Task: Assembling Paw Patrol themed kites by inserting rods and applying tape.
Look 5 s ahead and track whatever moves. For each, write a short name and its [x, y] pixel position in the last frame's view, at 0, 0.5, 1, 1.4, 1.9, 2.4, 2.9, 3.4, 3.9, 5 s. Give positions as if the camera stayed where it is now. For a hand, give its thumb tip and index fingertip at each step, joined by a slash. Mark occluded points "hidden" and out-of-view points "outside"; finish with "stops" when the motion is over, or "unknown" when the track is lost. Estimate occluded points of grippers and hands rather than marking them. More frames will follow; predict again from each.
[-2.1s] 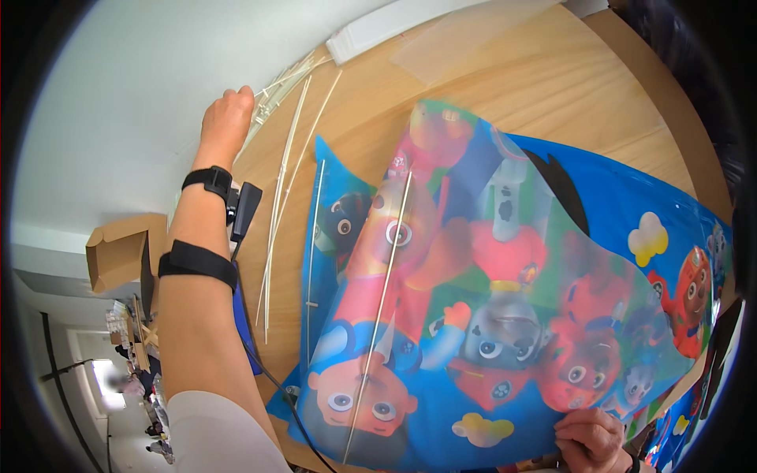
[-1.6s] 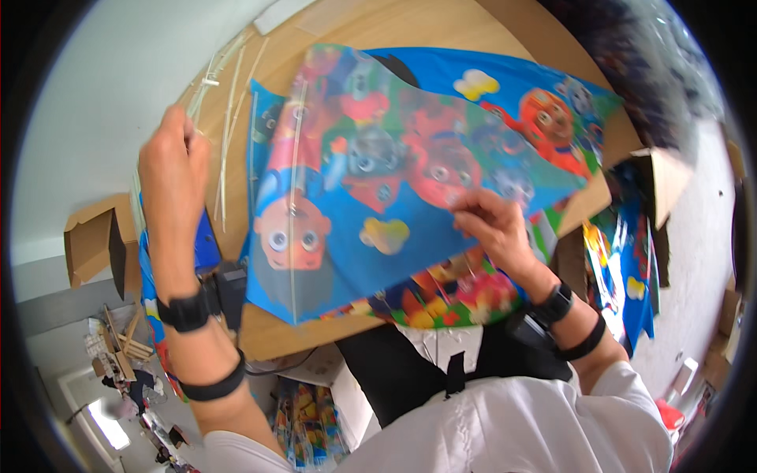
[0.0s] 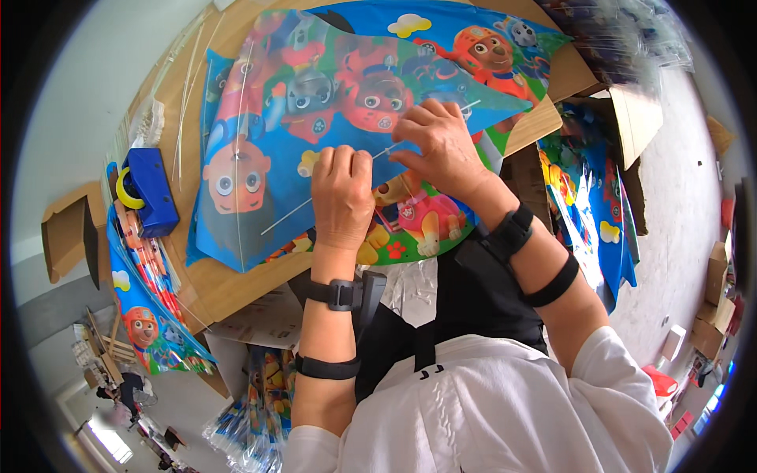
thin white rod with connector: [376, 156] [379, 175] [389, 169] [393, 165] [396, 163] [393, 167] [392, 167] [391, 167] [380, 174] [396, 164]
left hand: [361, 167]/[364, 162] [354, 191]/[354, 186] [368, 183]/[366, 179] [380, 173]/[378, 170] [380, 173]/[381, 169] [366, 187]/[367, 179] [364, 184]/[365, 180] [362, 186]/[363, 182] [305, 218]/[298, 211] [148, 213]/[145, 213]
right hand: [407, 153]/[401, 139] [418, 157]/[417, 151] [412, 158]/[415, 154] [412, 160]/[415, 157] [416, 159]/[417, 155] [419, 156]/[419, 150] [421, 153]/[420, 151] [419, 156]/[420, 153] [430, 145]/[426, 132] [262, 303]/[259, 301]

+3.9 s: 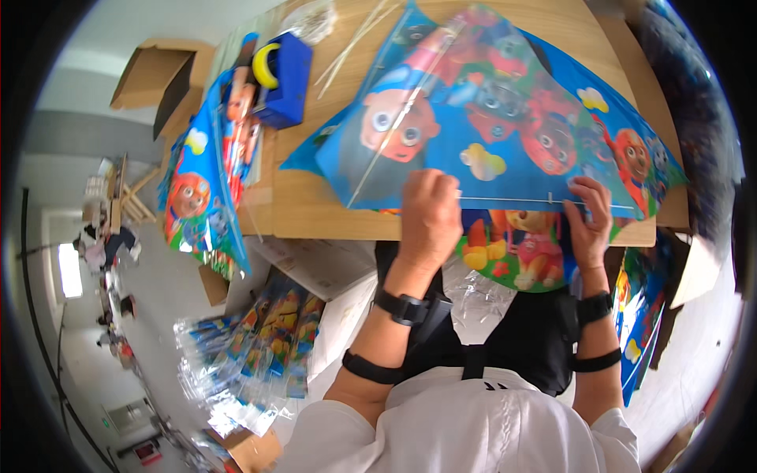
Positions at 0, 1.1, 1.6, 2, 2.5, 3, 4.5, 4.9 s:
long strip of clear tape: hidden hidden [268, 100] [256, 154] [264, 227] [263, 225] [538, 245] [545, 215]
left hand: [447, 197]/[450, 188] [269, 98]/[265, 96] [260, 96]/[258, 100] [242, 196]/[242, 204] [266, 348]/[267, 348] [270, 343]/[271, 345] [401, 253]/[396, 254] [405, 219]/[401, 220]
right hand: [571, 203]/[575, 192] [361, 246]/[361, 242] [286, 131]/[290, 101] [284, 115]/[285, 101] [285, 108]/[288, 113] [275, 114]/[279, 117] [654, 234]/[653, 233] [636, 213]/[636, 214]

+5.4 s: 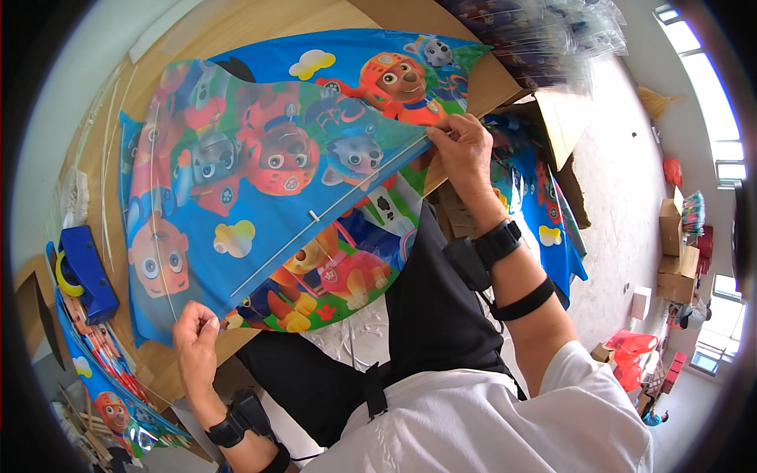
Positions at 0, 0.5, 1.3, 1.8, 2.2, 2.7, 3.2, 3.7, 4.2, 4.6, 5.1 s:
left hand: [214, 319]/[211, 324] [217, 315]/[215, 320] [223, 297]/[218, 305] [229, 287]/[219, 299] [233, 291]/[221, 300] [232, 292]/[220, 302] [217, 308]/[205, 308] [236, 335]/[203, 320] [83, 313]/[85, 311] [83, 306]/[81, 307] [93, 321]/[97, 330]
right hand: [432, 132]/[436, 131] [430, 131]/[436, 130] [436, 128]/[443, 125] [438, 126]/[444, 125] [438, 127]/[444, 125] [437, 126]/[448, 128] [440, 125]/[447, 125] [439, 140]/[446, 113] [276, 322]/[278, 319] [274, 309]/[276, 308] [276, 305]/[273, 304]

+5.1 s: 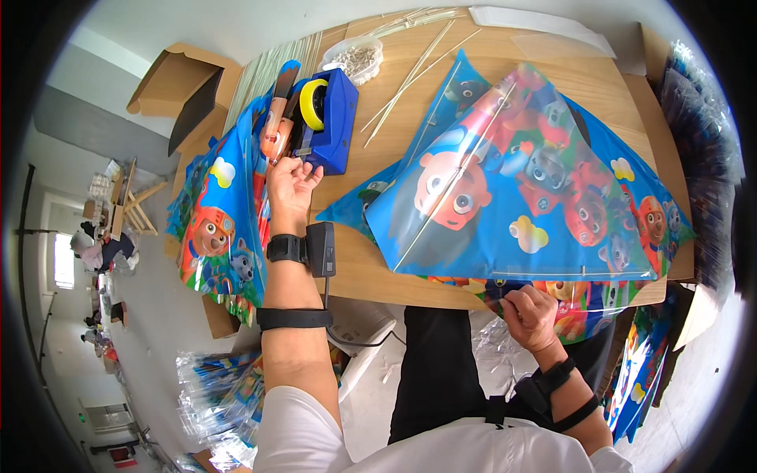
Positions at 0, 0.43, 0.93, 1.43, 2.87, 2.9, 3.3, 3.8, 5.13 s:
small piece of clear tape: [303, 157] [311, 174] hidden hidden [532, 244] [536, 245] [596, 266] stops
small piece of clear tape: hidden hidden hidden [303, 152] hidden hidden [584, 256] [583, 256] [592, 253]
left hand: [295, 157]/[292, 166] [307, 163]/[303, 170] [292, 139]/[286, 138] [301, 140]/[298, 136] [504, 237]/[499, 224] [520, 242]/[517, 229] [582, 258]/[581, 255] [583, 257]/[579, 256] [591, 270]/[588, 251]
right hand: [507, 300]/[512, 299] [507, 300]/[511, 298] [507, 299]/[511, 298] [507, 299]/[511, 299] [557, 331]/[562, 322] [559, 332]/[564, 327] [587, 314]/[591, 316] [599, 301]/[605, 294] [575, 310]/[591, 283]

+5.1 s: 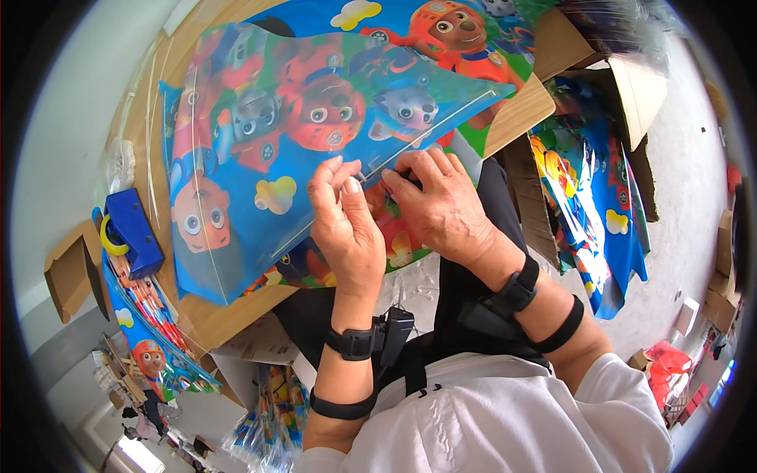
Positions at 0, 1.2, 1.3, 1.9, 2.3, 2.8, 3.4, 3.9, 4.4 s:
thin white rod with connector: [369, 175] [369, 175] [369, 175] [369, 175] [369, 175] [369, 175] [369, 175] [369, 175] [343, 165]
long strip of clear tape: [371, 179] [371, 179] [371, 179] [371, 179] [371, 179] [371, 179] [371, 179] [371, 179] [349, 169]
small piece of clear tape: [342, 157] [350, 178] [349, 178] [344, 176] [342, 176] hidden hidden hidden hidden
left hand: [353, 178]/[339, 157] [351, 210]/[355, 190] [351, 209]/[355, 190] [346, 207]/[350, 187] [347, 204]/[349, 187] [348, 205]/[330, 175] [357, 216]/[312, 175] [354, 215]/[312, 175] [251, 259]/[241, 241]
right hand: [407, 216]/[395, 176] [410, 196]/[399, 184] [410, 197]/[398, 184] [396, 202]/[381, 191] [386, 211]/[374, 198] [386, 214]/[374, 200] [415, 180]/[410, 163] [388, 136]/[395, 156] [412, 110]/[424, 94]

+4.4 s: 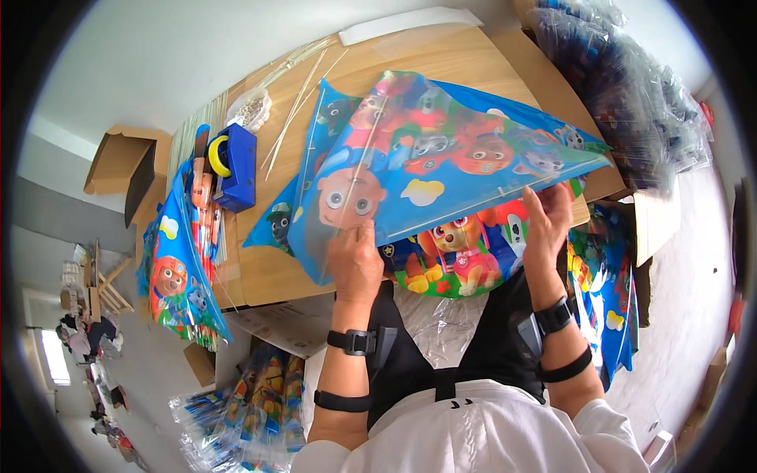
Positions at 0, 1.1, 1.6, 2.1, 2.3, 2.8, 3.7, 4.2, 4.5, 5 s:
Paw Patrol kite sheet: [402, 160] [442, 171] [473, 168] [472, 165] [501, 112] [444, 124] [391, 228] [388, 225] [403, 188] [431, 198]
thin white rod with connector: [479, 201] [539, 159] hidden hidden hidden hidden [531, 262] [526, 260] hidden hidden
long strip of clear tape: [479, 206] hidden hidden hidden hidden hidden [531, 265] [526, 263] hidden hidden
left hand: [367, 237]/[370, 221] [355, 224]/[348, 189] [341, 200]/[333, 177] [343, 195]/[344, 189] [291, 178]/[285, 176] [162, 182]/[156, 182] [243, 286]/[244, 276] [241, 283]/[241, 275] [212, 255]/[208, 248] [240, 208]/[237, 206]
right hand: [526, 187]/[532, 182] [566, 181]/[559, 160] [601, 172]/[596, 163] [617, 166]/[614, 167] [652, 148]/[648, 148] [663, 104]/[668, 96] [548, 267]/[555, 250] [547, 257]/[542, 242] [599, 160]/[600, 149] [582, 120]/[583, 115]

